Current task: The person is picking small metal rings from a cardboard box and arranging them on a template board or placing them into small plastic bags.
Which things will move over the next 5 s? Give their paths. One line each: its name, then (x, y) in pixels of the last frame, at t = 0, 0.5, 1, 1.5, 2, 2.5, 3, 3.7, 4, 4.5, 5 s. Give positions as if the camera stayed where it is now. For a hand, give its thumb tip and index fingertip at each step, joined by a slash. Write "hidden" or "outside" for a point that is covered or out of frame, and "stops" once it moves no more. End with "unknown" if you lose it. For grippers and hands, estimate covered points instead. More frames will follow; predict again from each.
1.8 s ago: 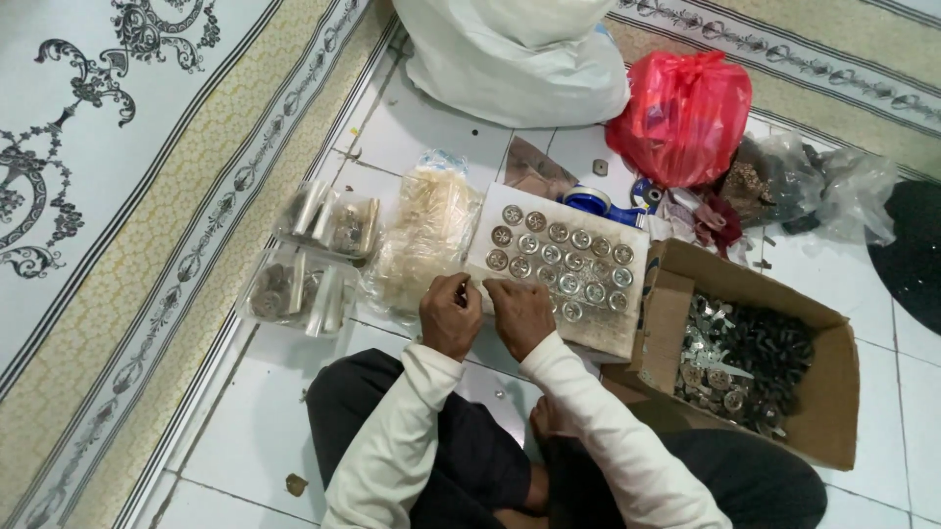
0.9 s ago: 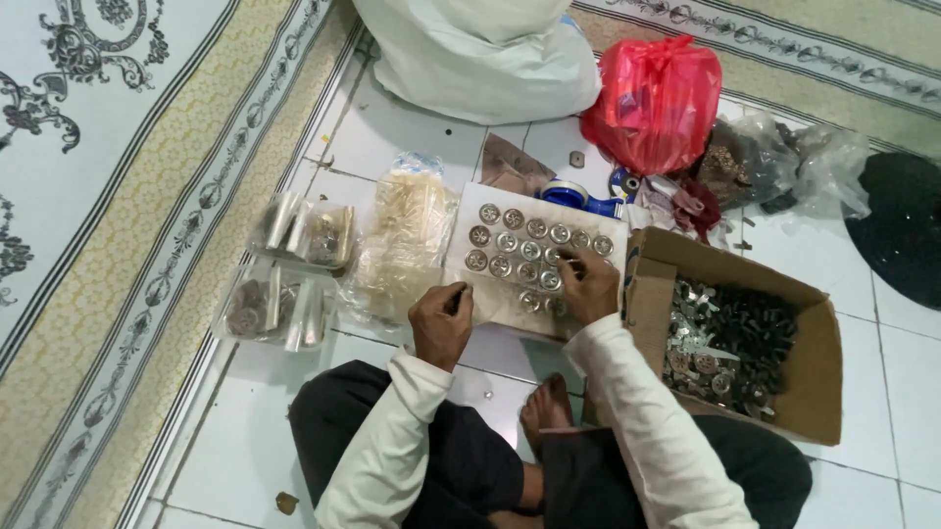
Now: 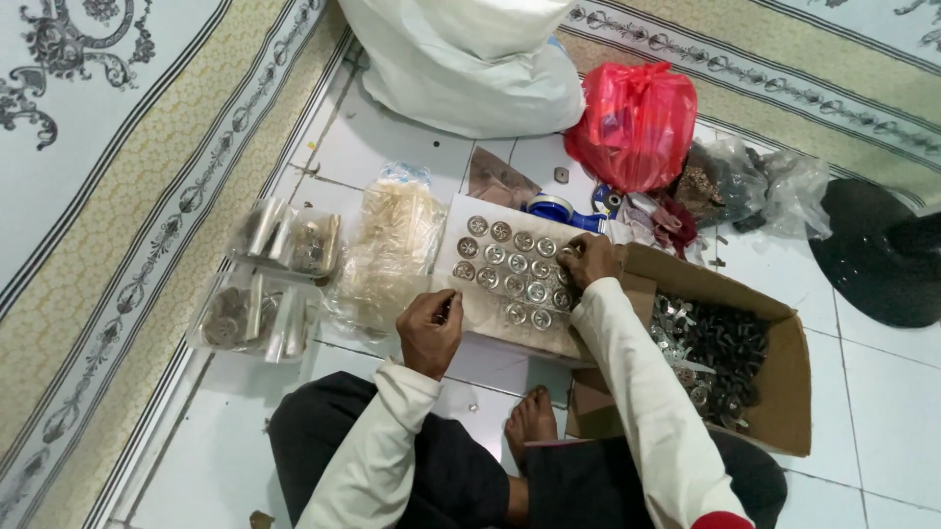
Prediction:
small clear plastic bag: (473, 312) (474, 312) (473, 317) (468, 304) (481, 321) (485, 327) (487, 329) (480, 328) (478, 326) (510, 291) (485, 296)
round metal disc: (566, 256) (481, 297) hidden hidden hidden hidden hidden hidden hidden hidden hidden
round metal disc: (465, 270) (465, 270) (465, 270) (465, 270) (465, 270) (465, 270) (465, 270) (465, 270) (465, 270) (545, 296) hidden
left hand: (458, 297)/(454, 293) (459, 291)/(456, 291) (455, 290)/(456, 289) (450, 294)/(440, 283) (462, 312)/(464, 313) (466, 309)/(465, 313) (467, 307)/(468, 308) (459, 310)/(460, 307) (454, 308)/(456, 305) (487, 248)/(495, 243) (458, 280)/(458, 267)
right hand: (559, 259)/(568, 248) (485, 302)/(490, 283) (466, 330)/(462, 299) (475, 322)/(480, 322) (499, 330)/(498, 333) (503, 344)/(509, 346) (506, 339)/(503, 339) (494, 289)/(498, 271) (493, 288)/(497, 270) (537, 301)/(541, 281) (506, 286)/(502, 267)

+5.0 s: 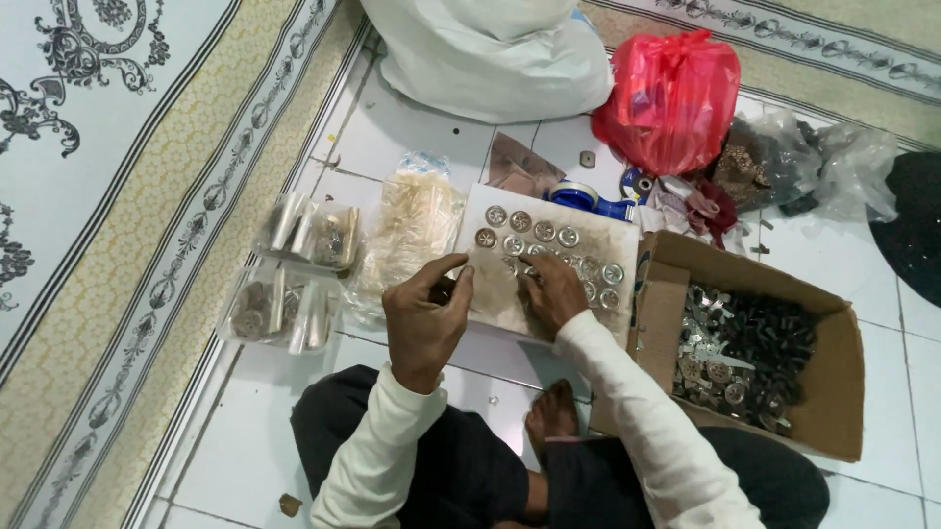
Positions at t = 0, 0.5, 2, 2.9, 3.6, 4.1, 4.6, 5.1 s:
small clear plastic bag: (496, 289) (484, 280) (492, 291) (493, 284) (495, 284) (496, 281) (514, 292) (515, 293)
round metal disc: (496, 216) (496, 216) (496, 216) (496, 216) (496, 216) (534, 219) hidden hidden
round metal disc: (612, 273) (612, 273) (612, 273) (612, 273) (612, 273) (612, 273) (614, 274) (584, 264)
left hand: (468, 273)/(468, 261) (454, 263)/(458, 256) (461, 265)/(467, 258) (464, 264)/(470, 257) (462, 266)/(467, 259) (461, 261)/(467, 253) (486, 268)/(491, 261) (491, 271)/(496, 263)
right hand: (524, 279)/(520, 260) (523, 256)/(531, 239) (548, 232)/(556, 214) (529, 229)/(540, 218) (506, 218)/(505, 201) (527, 223)/(534, 208) (615, 281)/(615, 265) (598, 267)/(610, 255)

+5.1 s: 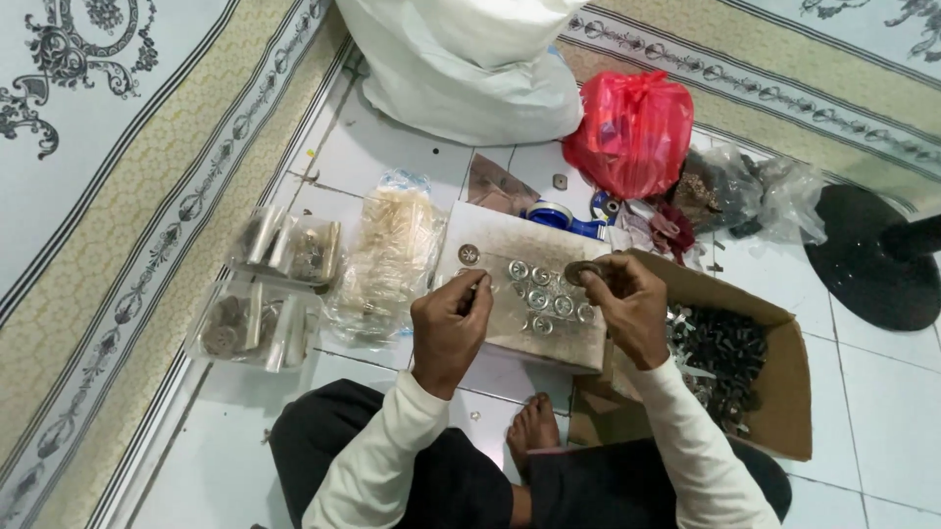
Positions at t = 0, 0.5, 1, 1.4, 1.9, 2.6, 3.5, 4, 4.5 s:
round metal disc: (468, 254) (468, 254) (468, 254) (468, 254) (468, 254) (468, 254) (502, 243) hidden hidden
left hand: (483, 281)/(488, 273) (482, 282)/(487, 273) (472, 278)/(477, 270) stops
right hand: (580, 278)/(591, 266) (544, 281)/(547, 266) (561, 288)/(575, 273) (541, 280)/(544, 262) (556, 279)/(567, 262) (514, 276)/(527, 259) (498, 242)/(507, 237) (492, 285)/(499, 268) (583, 320)/(582, 294)

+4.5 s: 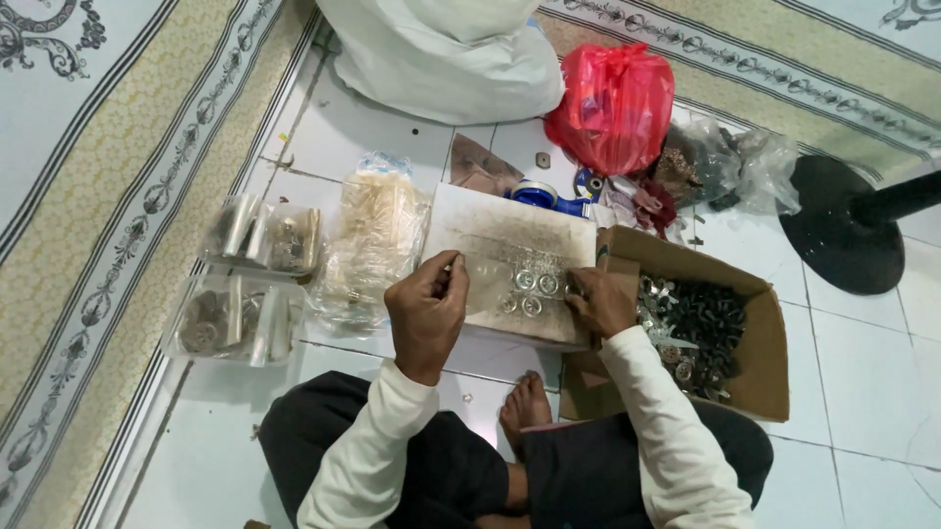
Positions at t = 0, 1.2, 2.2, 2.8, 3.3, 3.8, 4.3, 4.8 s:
round metal disc: (525, 279) (525, 279) (525, 279) (509, 269) (508, 269) (534, 255) hidden hidden
left hand: (457, 262)/(461, 255) (463, 265)/(466, 256) (452, 265)/(457, 255) (452, 264)/(457, 256) (451, 266)/(456, 258) (452, 265)/(457, 256) (451, 264)/(455, 256) (434, 258)/(441, 250)
right hand: (571, 298)/(570, 273) (526, 284)/(540, 274) (507, 278)/(517, 251) (491, 288)/(503, 262) (491, 289)/(496, 265) (525, 252)/(536, 239) (524, 242)/(529, 232) (481, 275)/(471, 251)

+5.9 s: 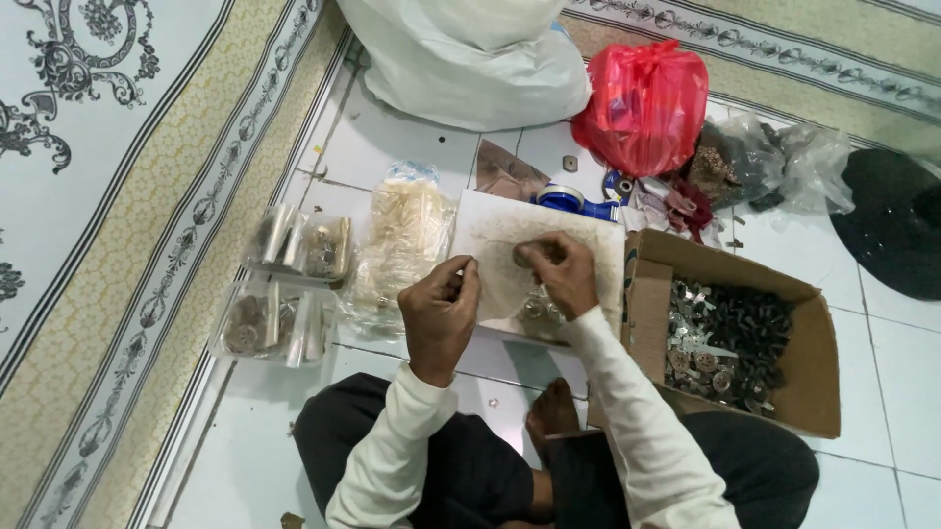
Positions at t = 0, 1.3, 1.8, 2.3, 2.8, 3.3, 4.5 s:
small clear plastic bag: (498, 292) (510, 296) (508, 296) (507, 304) (513, 304) (552, 304) (600, 326)
left hand: (469, 267)/(474, 260) (480, 270)/(487, 264) (479, 268)/(486, 262) (485, 274)/(490, 266) (487, 274)/(490, 268) (575, 318)/(573, 282) (583, 304)/(575, 303)
right hand: (522, 252)/(529, 244) (541, 323)/(549, 292) (536, 312)/(552, 299) (512, 306)/(523, 283) (518, 310)/(526, 307) (569, 290)/(578, 288) (627, 334)/(643, 276)

